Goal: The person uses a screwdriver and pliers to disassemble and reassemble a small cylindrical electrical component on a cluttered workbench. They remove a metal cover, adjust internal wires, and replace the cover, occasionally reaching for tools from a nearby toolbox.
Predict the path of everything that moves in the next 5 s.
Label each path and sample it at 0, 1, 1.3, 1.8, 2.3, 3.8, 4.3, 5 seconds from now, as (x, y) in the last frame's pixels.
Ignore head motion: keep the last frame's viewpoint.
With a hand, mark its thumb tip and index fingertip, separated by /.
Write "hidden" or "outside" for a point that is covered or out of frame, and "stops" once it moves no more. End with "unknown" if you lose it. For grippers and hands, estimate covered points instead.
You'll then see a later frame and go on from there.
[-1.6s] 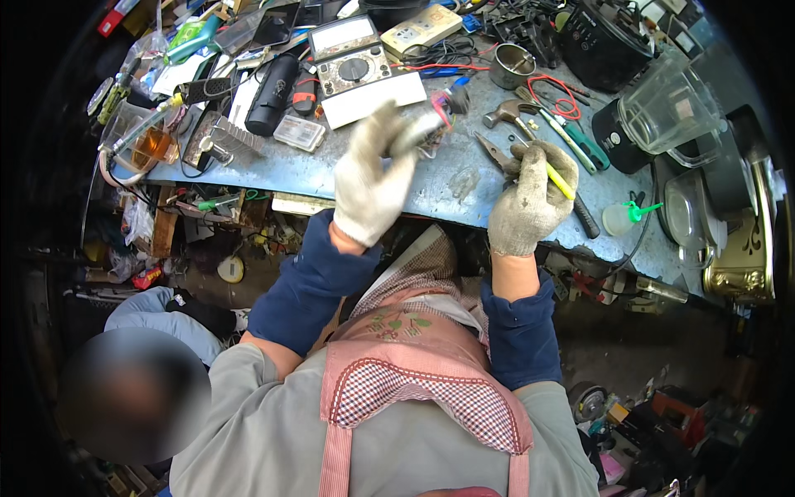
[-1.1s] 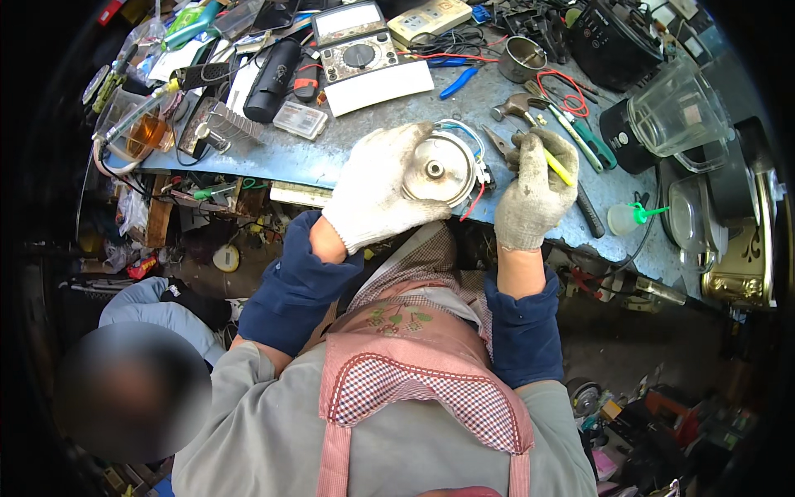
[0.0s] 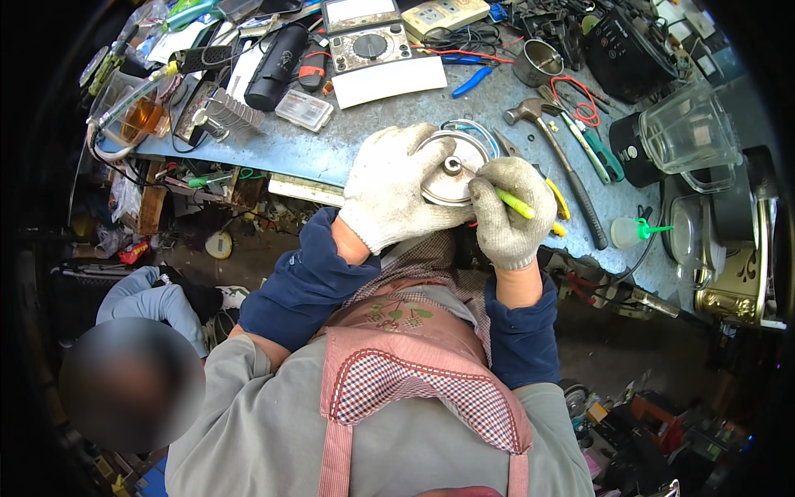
round metal component with wires: (452, 166) (453, 165) (454, 170) (455, 171) (455, 170) hidden (440, 156) (385, 100)
small yellow-green screwdriver: (511, 201) (532, 178) (510, 195) (522, 194) (514, 190) (431, 135) (480, 172) (464, 175)
left hand: (457, 210)/(452, 147) (460, 207)/(452, 145) (459, 206)/(452, 146) (461, 210)/(454, 147) (461, 207)/(453, 147) (425, 174)/(422, 126) (449, 193)/(449, 142) (330, 79)/(408, 91)
right hand: (464, 187)/(477, 178) (493, 173)/(495, 163) (471, 186)/(476, 178) (482, 183)/(487, 175) (472, 181)/(475, 175) (427, 154)/(446, 148) (461, 175)/(478, 163) (449, 176)/(453, 157)

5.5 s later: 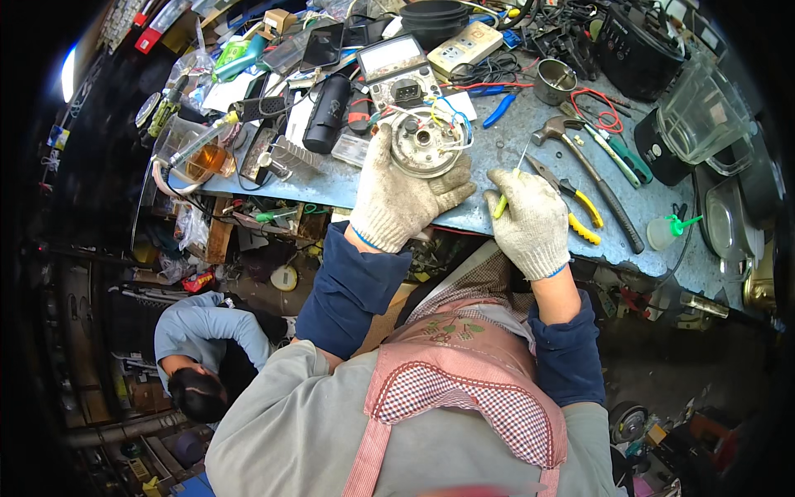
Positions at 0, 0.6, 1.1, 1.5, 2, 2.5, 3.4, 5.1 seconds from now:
round metal component with wires: (424, 140) (441, 143) (479, 181) stops
small yellow-green screwdriver: (524, 199) (548, 199) (545, 197) (542, 192) (496, 282) (593, 140) (585, 121) (585, 121)
metal tray of screws and hardware: hidden hidden hidden hidden hidden hidden (382, 270) (384, 195)
left hand: (381, 126)/(443, 128) (442, 162)/(434, 140) (482, 214)/(467, 165) (490, 217)/(470, 171) (471, 258)/(487, 220) (424, 257)/(427, 251) (349, 301)/(355, 290) (334, 237)/(317, 208)

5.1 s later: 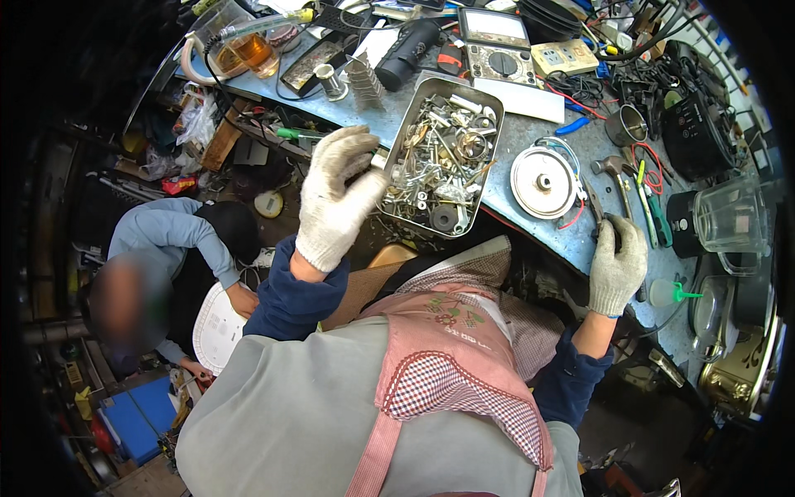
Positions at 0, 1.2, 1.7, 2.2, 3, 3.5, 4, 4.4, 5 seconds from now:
left hand: (380, 179)/(371, 141) (402, 140)/(410, 126) (392, 161)/(395, 134) (396, 177)/(400, 155) (398, 155)/(404, 132) (435, 162)/(445, 144) (447, 166)/(462, 156) (373, 85)/(364, 41) (365, 180)/(395, 184)

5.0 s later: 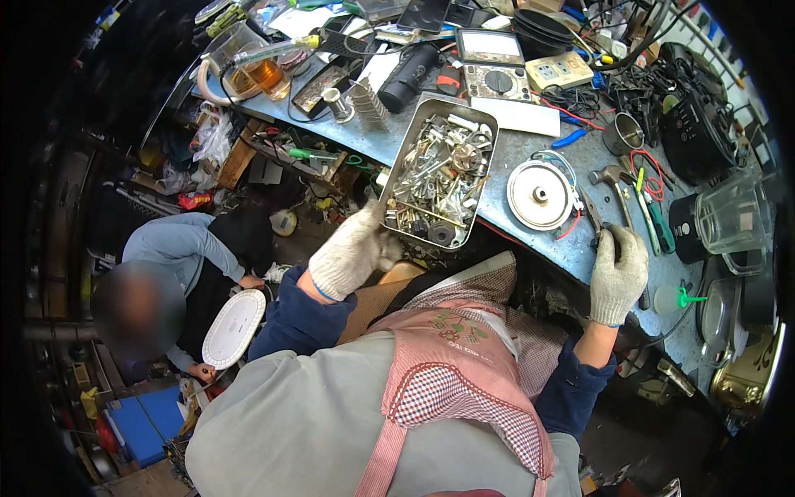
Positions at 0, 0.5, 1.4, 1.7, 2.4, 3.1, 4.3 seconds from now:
metal tray of screws and hardware: (439, 173) (439, 173) (439, 173) (439, 173) (435, 184) (369, 250) hidden
left hand: (370, 196)/(399, 201) (374, 190)/(394, 189) (378, 152)/(367, 128) (370, 208)/(404, 208) (393, 236)/(423, 215) (324, 277)/(340, 257) (408, 205)/(417, 194)
right hand: (606, 236)/(614, 230) (606, 234)/(614, 228) (607, 234)/(614, 227) (607, 233)/(615, 228) (606, 231)/(614, 227) (608, 242)/(616, 238) (592, 303)/(600, 296)

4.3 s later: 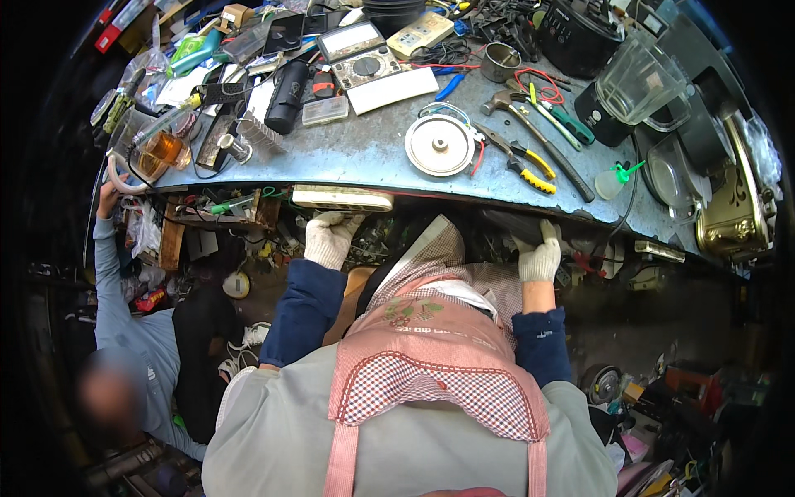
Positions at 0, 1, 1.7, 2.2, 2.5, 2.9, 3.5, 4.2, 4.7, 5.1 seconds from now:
dark plastic toolbox: (515, 227) (515, 312) (521, 310) (517, 315) (515, 311) (515, 312) (513, 301) stops
bunch of colorful screwdrivers: hidden hidden (516, 310) (515, 319) (511, 320) (525, 299) (504, 241) (473, 248) stops
left hand: (335, 216)/(339, 203) (508, 245)/(507, 265) (507, 287)/(511, 259) (488, 329)/(522, 290) (494, 320)/(510, 300) (506, 312)/(521, 296) (505, 277)/(511, 254) (472, 275)/(474, 265) stops
right hand: (544, 226)/(550, 217) (540, 342)/(562, 341) (571, 322)/(598, 319) (556, 323)/(584, 316) (554, 323)/(574, 311) (559, 323)/(572, 311) (519, 323)/(532, 308) (531, 318)/(540, 305) (524, 317)/(530, 309) (524, 317)/(524, 308)

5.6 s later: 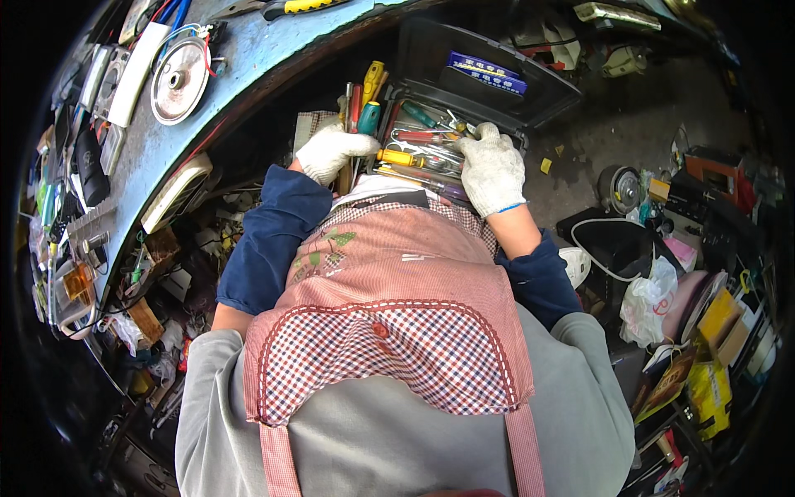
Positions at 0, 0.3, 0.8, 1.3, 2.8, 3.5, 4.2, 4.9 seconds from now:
bunch of colorful screwdrivers: (361, 117) (363, 116) (365, 115) (372, 120) (367, 117) (365, 117) (367, 116) (379, 114)
slim metal file: hidden hidden hidden hidden hidden (439, 179) (442, 165) (402, 22)
left hand: (375, 143)/(377, 136) (376, 142)/(378, 137) (380, 140)/(384, 141) (386, 144)/(389, 140) (379, 144)/(383, 133) (377, 142)/(381, 136) (378, 144)/(384, 133) (390, 145)/(395, 136)
right hand: (468, 157)/(463, 148) (464, 154)/(464, 150) (451, 146)/(455, 144) (454, 152)/(464, 143) (475, 171)/(481, 158) (484, 182)/(483, 174) (481, 177)/(484, 169) (450, 50)/(463, 33)

